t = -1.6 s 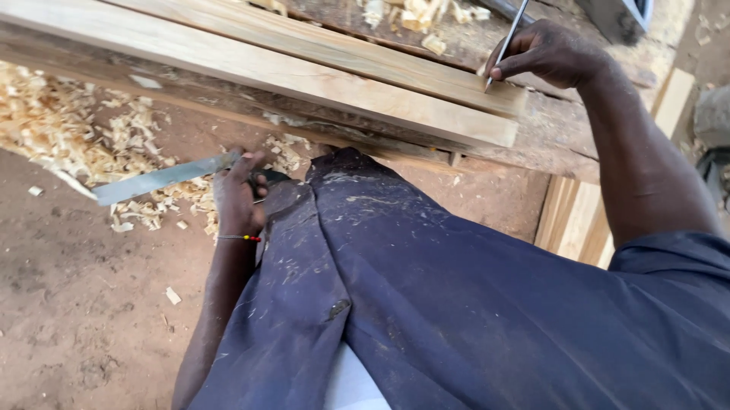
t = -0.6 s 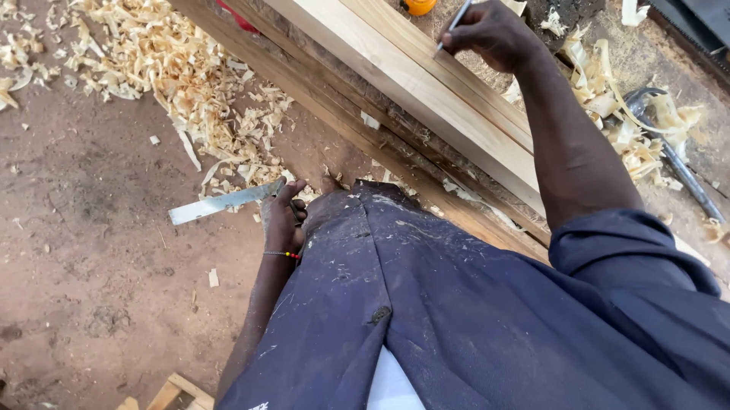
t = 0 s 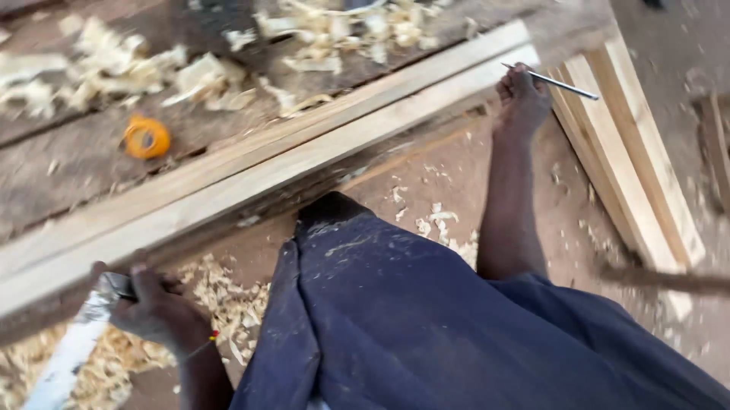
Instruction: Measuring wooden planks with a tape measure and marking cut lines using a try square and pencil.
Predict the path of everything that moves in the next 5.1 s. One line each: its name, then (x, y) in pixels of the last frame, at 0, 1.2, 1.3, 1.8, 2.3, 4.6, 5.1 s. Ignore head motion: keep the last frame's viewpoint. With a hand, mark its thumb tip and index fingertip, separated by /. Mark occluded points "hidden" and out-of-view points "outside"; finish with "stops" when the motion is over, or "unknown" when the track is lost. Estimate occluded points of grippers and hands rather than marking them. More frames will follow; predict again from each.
metal try square: (78, 336) (37, 258) (40, 257) outside outside outside outside
thin silver pencil: (551, 81) (547, 94) (557, 90) (518, 107) (357, 185) (559, 95) (385, 180)
pair of narrow pale planks: (228, 186) (231, 186) (233, 188) (228, 193) (119, 228) (154, 233) (18, 279)
left hand: (142, 272)/(110, 258) (113, 220)/(82, 203) (114, 220)/(85, 202) (63, 238)/(35, 216) outside outside outside
right hand: (518, 66)/(519, 66) (521, 76)/(520, 81) (529, 75)/(527, 80) (488, 90)/(487, 92) (330, 163)/(329, 167) (527, 80)/(524, 80) (364, 152)/(363, 161)

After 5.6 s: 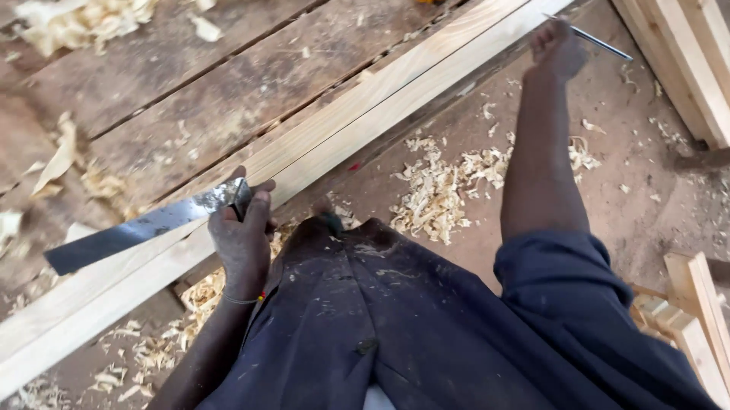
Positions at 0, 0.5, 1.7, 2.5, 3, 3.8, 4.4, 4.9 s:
metal try square: (160, 220) outside outside (5, 227) (23, 205) (17, 211) (1, 230) (14, 219)
thin silver pencil: (591, 39) (437, 220) (345, 191) (104, 361) outside (152, 319) (332, 192) (227, 259)
pair of narrow pale planks: (285, 165) (148, 284) (180, 213) (147, 259) (144, 275) (172, 234) (184, 215) (152, 247)
left hand: (260, 194)/(241, 168) (14, 305)/(19, 281) (23, 267)/(50, 237) (37, 256)/(71, 234) (57, 252)/(89, 246) (53, 256)/(69, 253) (32, 262)/(65, 240) (36, 263)/(61, 232)
right hand: (555, 18)/(555, 29) (407, 207)/(412, 209) (313, 170)/(313, 175) (78, 326)/(69, 336) outside (110, 290)/(117, 294) (310, 173)/(301, 182) (205, 249)/(197, 262)

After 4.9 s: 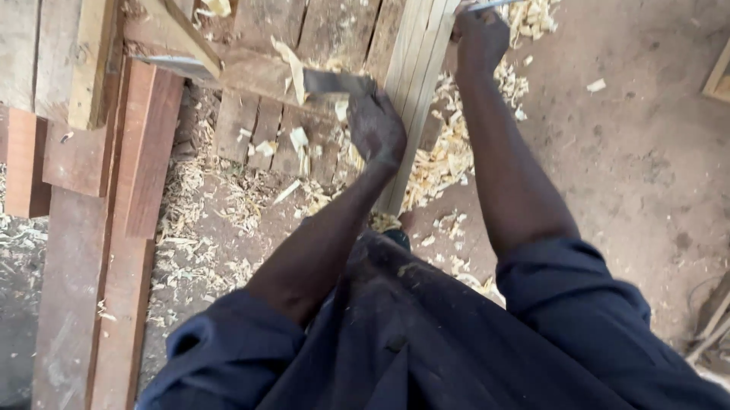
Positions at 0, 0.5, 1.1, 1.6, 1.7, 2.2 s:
metal try square: (340, 83) (344, 73) (324, 67) (316, 26) outside outside
thin silver pencil: (488, 5) (443, 209) (484, 172) (650, 136) (670, 115) outside
pair of narrow pale planks: (416, 63) (414, 91) (418, 54) (408, 43) stops
left hand: (378, 93)/(363, 83) (379, 90)/(376, 94) (375, 90)/(372, 91) (376, 59)/(369, 60) (378, 26)/(369, 22) outside
right hand: (459, 24)/(463, 34) (405, 211)/(403, 217) (448, 188)/(443, 193) (606, 123)/(604, 114) (629, 95)/(623, 87) outside

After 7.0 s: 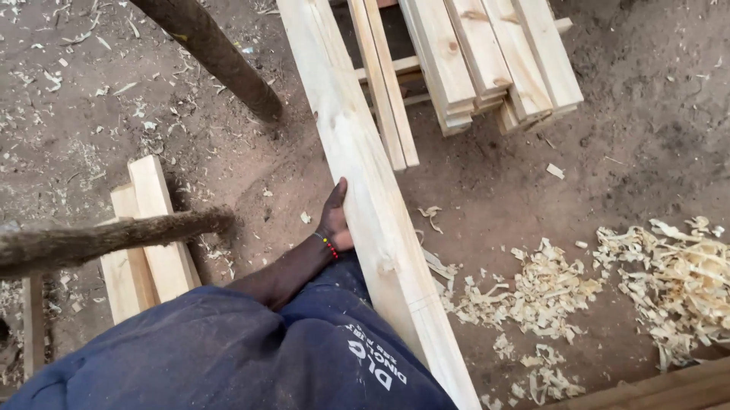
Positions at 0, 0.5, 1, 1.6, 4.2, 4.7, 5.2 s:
thin silver pencil: hidden hidden (365, 87) (349, 26) hidden hidden outside
pair of narrow pale planks: (365, 182) outside outside outside (358, 51) hidden hidden
wide knotted plank: hidden hidden hidden hidden (483, 249) outside outside
left hand: (347, 176)/(378, 184) (317, 40)/(346, 52) outside outside (471, 256)/(457, 274) outside outside

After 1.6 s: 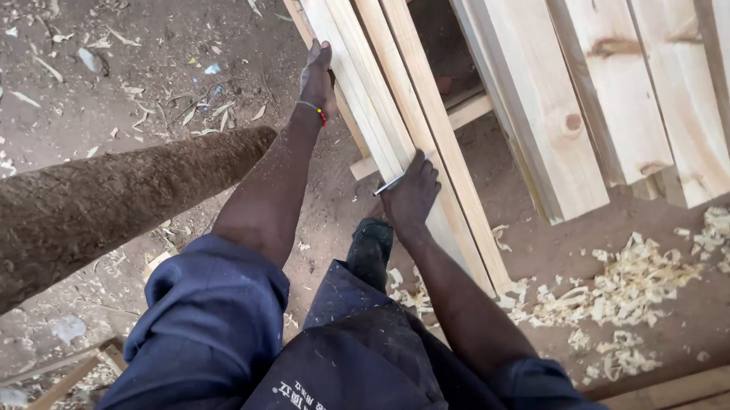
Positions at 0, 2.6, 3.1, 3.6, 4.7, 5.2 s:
thin silver pencil: (391, 183) hidden hidden outside outside outside
pair of narrow pale planks: (371, 97) (458, 390) hidden hidden hidden hidden
left hand: (328, 42)/(315, 39) outside outside outside outside outside

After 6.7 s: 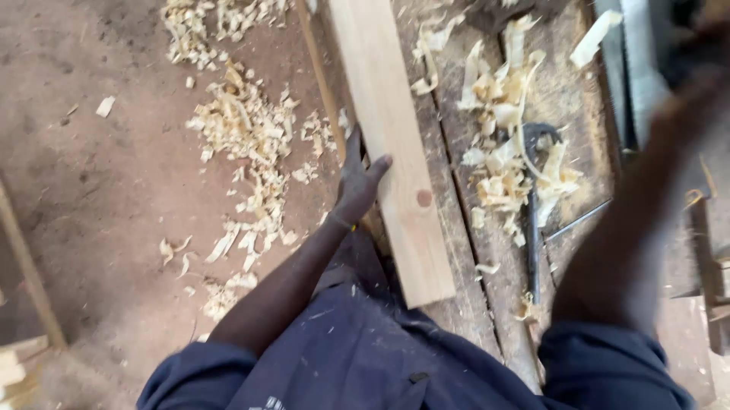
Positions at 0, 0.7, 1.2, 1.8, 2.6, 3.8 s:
wide knotted plank: (384, 114) (381, 97) (393, 155) (407, 201) (418, 212) (386, 114)
dark hand plane: (690, 57) (550, 2) (517, 23) stops
left hand: (390, 155)/(363, 120) (391, 157)/(362, 124) (404, 219)/(379, 199) (359, 259)/(356, 242) (374, 247)/(372, 232) (395, 145)/(358, 118)
right hand: (716, 79)/(696, 28) (516, 32)/(602, 19) (392, 305)/(444, 257) (457, 310)/(406, 287) (461, 308)/(415, 284) (479, 163)/(500, 137)

